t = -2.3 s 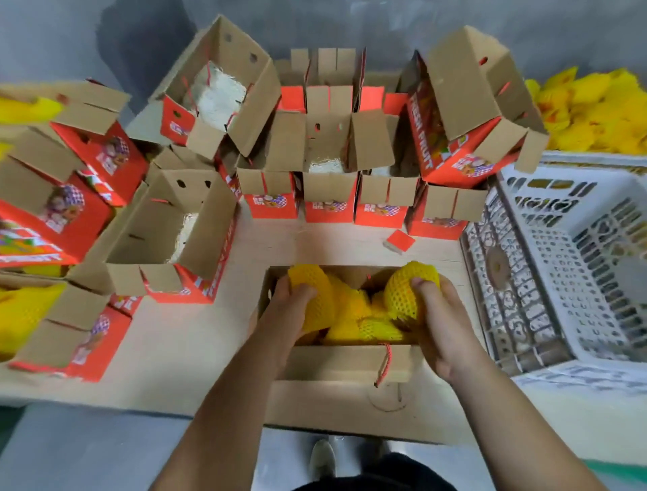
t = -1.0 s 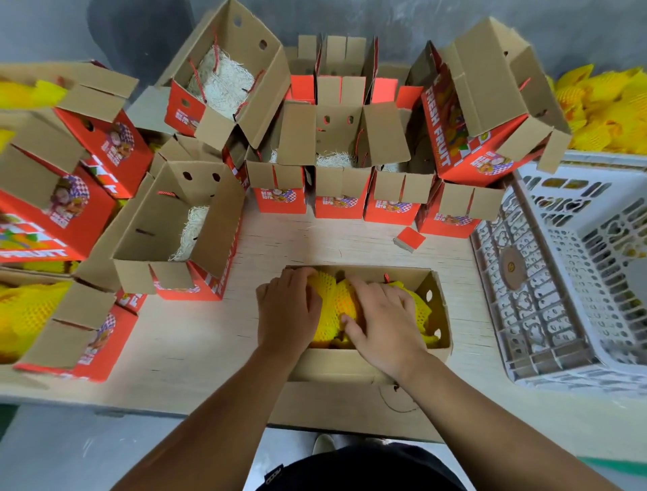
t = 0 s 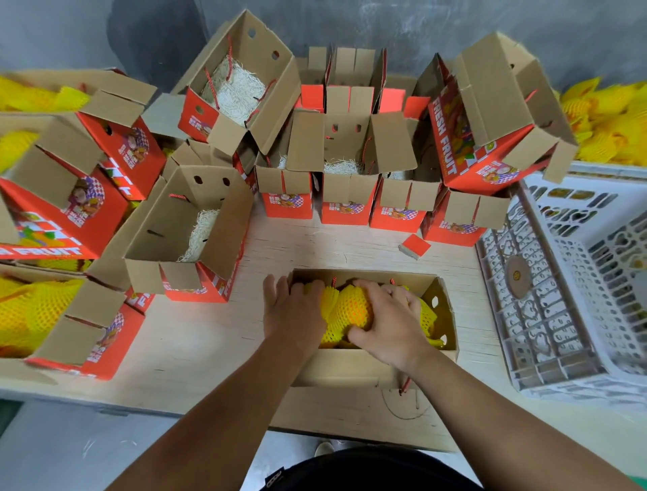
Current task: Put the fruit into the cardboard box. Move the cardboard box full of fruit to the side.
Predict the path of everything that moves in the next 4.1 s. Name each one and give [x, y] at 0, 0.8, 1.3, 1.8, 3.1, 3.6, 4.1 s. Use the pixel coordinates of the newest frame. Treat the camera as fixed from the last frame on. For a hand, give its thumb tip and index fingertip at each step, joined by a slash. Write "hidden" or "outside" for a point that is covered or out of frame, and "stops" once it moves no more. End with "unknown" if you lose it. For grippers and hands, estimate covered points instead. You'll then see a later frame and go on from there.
red cardboard fruit box: [369, 329] [369, 329] [352, 332] [361, 333] [183, 346] [192, 339] [195, 343]
red cardboard fruit box: [192, 233] [192, 233] [192, 233] [192, 233] [192, 233] [182, 220] [215, 227]
fruit in yellow foam net: [323, 302] [319, 292] [120, 311] stops
fruit in yellow foam net: [396, 302] [395, 304] [198, 319] stops
left hand: [326, 312]/[318, 283] [321, 280]/[308, 270] [294, 286]/[286, 273] [287, 331]/[290, 310] [101, 348]/[55, 365] [119, 330]/[132, 327] [130, 288]/[140, 294]
right hand: [351, 327]/[354, 280] [348, 308]/[355, 279] [410, 292]/[422, 265] [433, 321]/[421, 299] [235, 349]/[237, 315] [185, 266]/[194, 272] [252, 268]/[258, 259]

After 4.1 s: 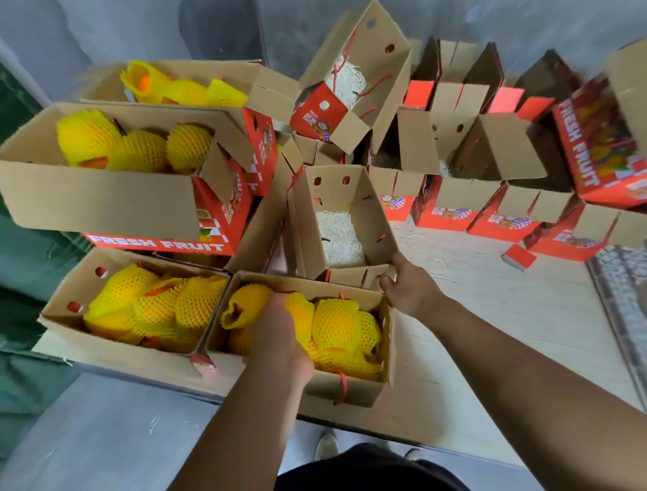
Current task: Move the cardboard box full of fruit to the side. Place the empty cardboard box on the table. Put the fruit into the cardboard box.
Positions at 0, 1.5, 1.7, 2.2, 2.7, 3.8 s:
red cardboard fruit box: [339, 228] [549, 378] [540, 363] stops
left hand: [286, 291]/[289, 296] outside outside outside outside outside
right hand: [384, 275]/[386, 264] outside outside outside outside outside

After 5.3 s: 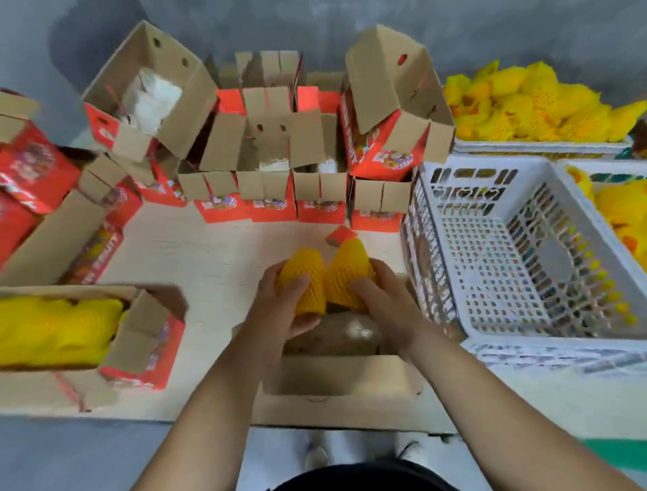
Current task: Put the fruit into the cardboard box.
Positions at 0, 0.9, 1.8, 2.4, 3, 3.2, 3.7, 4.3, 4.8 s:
fruit in yellow foam net: [303, 280] [297, 320] [297, 320] [297, 320] [297, 320] [297, 320] [297, 320] [297, 320] hidden
fruit in yellow foam net: [349, 273] hidden hidden hidden [336, 320] [336, 320] [336, 320] [336, 320] hidden
fruit in yellow foam net: hidden hidden [622, 206] [610, 211] outside [625, 211] [381, 252] [290, 330] hidden
fruit in yellow foam net: hidden hidden outside outside outside outside [439, 242] [363, 319] [373, 315]
left hand: [309, 271]/[296, 262] [354, 283]/[363, 279] outside [586, 225]/[589, 204] outside/[642, 165] [616, 189]/[585, 183] [374, 231]/[375, 225] [300, 340]/[299, 321] [372, 289]/[365, 294]
right hand: [347, 282]/[349, 267] [364, 297]/[350, 288] outside [608, 217]/[642, 196] outside outside/[645, 189] [429, 241]/[420, 225] [365, 322]/[378, 310] [391, 286]/[388, 271]

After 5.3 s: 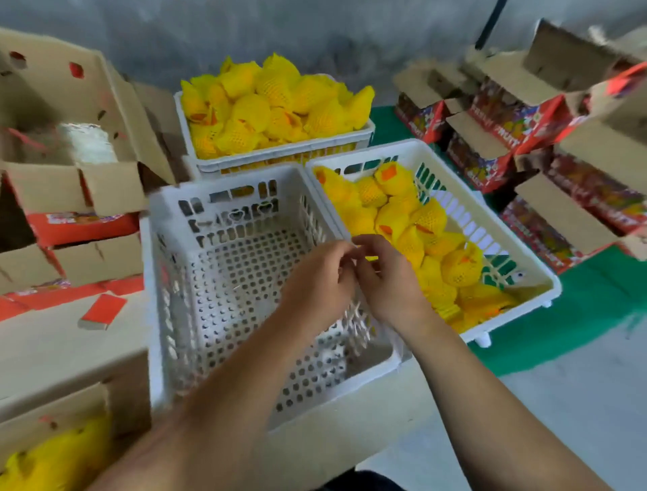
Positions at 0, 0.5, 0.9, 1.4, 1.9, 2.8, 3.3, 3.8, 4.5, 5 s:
fruit in yellow foam net: hidden [356, 218] [357, 215] [385, 219] outside outside hidden hidden hidden hidden
fruit in yellow foam net: hidden [402, 246] [400, 239] [418, 213] [34, 399] [44, 487] [67, 462] hidden hidden hidden
fruit in yellow foam net: hidden hidden hidden hidden hidden hidden hidden [383, 223] [391, 199] [387, 194]
left hand: [350, 263]/[361, 249] [386, 260]/[374, 227] [388, 246]/[359, 224] [400, 193]/[378, 196] outside outside [282, 310]/[292, 290] [381, 239]/[373, 224] [399, 220]/[368, 192] [393, 197]/[362, 182]
right hand: [361, 260]/[353, 241] [393, 256]/[416, 243] [385, 255]/[407, 231] [423, 216]/[415, 207] [70, 389]/[60, 352] outside [279, 285]/[275, 276] [398, 245]/[389, 205] [389, 195]/[380, 187] [422, 229]/[423, 207]

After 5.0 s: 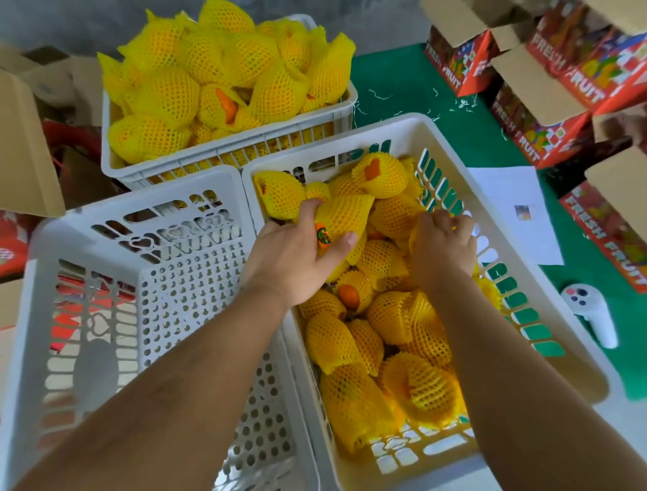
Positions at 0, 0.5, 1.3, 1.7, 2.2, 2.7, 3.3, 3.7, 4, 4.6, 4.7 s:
fruit in yellow foam net: [341, 225] [216, 285] outside outside outside stops
fruit in yellow foam net: [430, 238] [241, 321] outside outside outside hidden hidden hidden hidden hidden hidden
fruit in yellow foam net: hidden hidden hidden hidden hidden [301, 255] [324, 246] [337, 249] [172, 312] outside outside
fruit in yellow foam net: hidden hidden hidden hidden hidden [443, 293] [457, 262] [382, 268] [202, 358] outside outside
left hand: [349, 230]/[316, 198] [223, 333]/[185, 278] outside unknown
right hand: [418, 250]/[423, 217] [253, 339]/[259, 281] outside unknown

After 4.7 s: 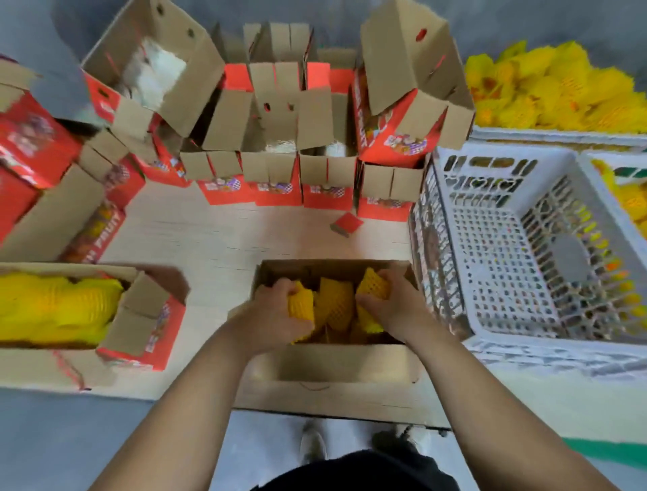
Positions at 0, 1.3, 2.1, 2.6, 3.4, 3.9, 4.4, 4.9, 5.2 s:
fruit in yellow foam net: [334, 302] [334, 302] [302, 305] [310, 301] [313, 318] [317, 313] [311, 310] [299, 314] [328, 304]
left hand: [316, 325]/[298, 287] [315, 295]/[303, 277] [298, 327]/[283, 310] [298, 327]/[280, 317] [302, 322]/[306, 303] [318, 323]/[322, 284] [310, 292]/[309, 290] [296, 270]/[305, 278] [308, 279]/[313, 294]
right hand: [359, 293]/[372, 274] [337, 299]/[361, 285] [312, 295]/[324, 277] [322, 305]/[329, 291] [302, 321]/[307, 328] [305, 293]/[313, 292] [318, 286]/[326, 277] [314, 283]/[311, 304] [347, 269]/[327, 281]

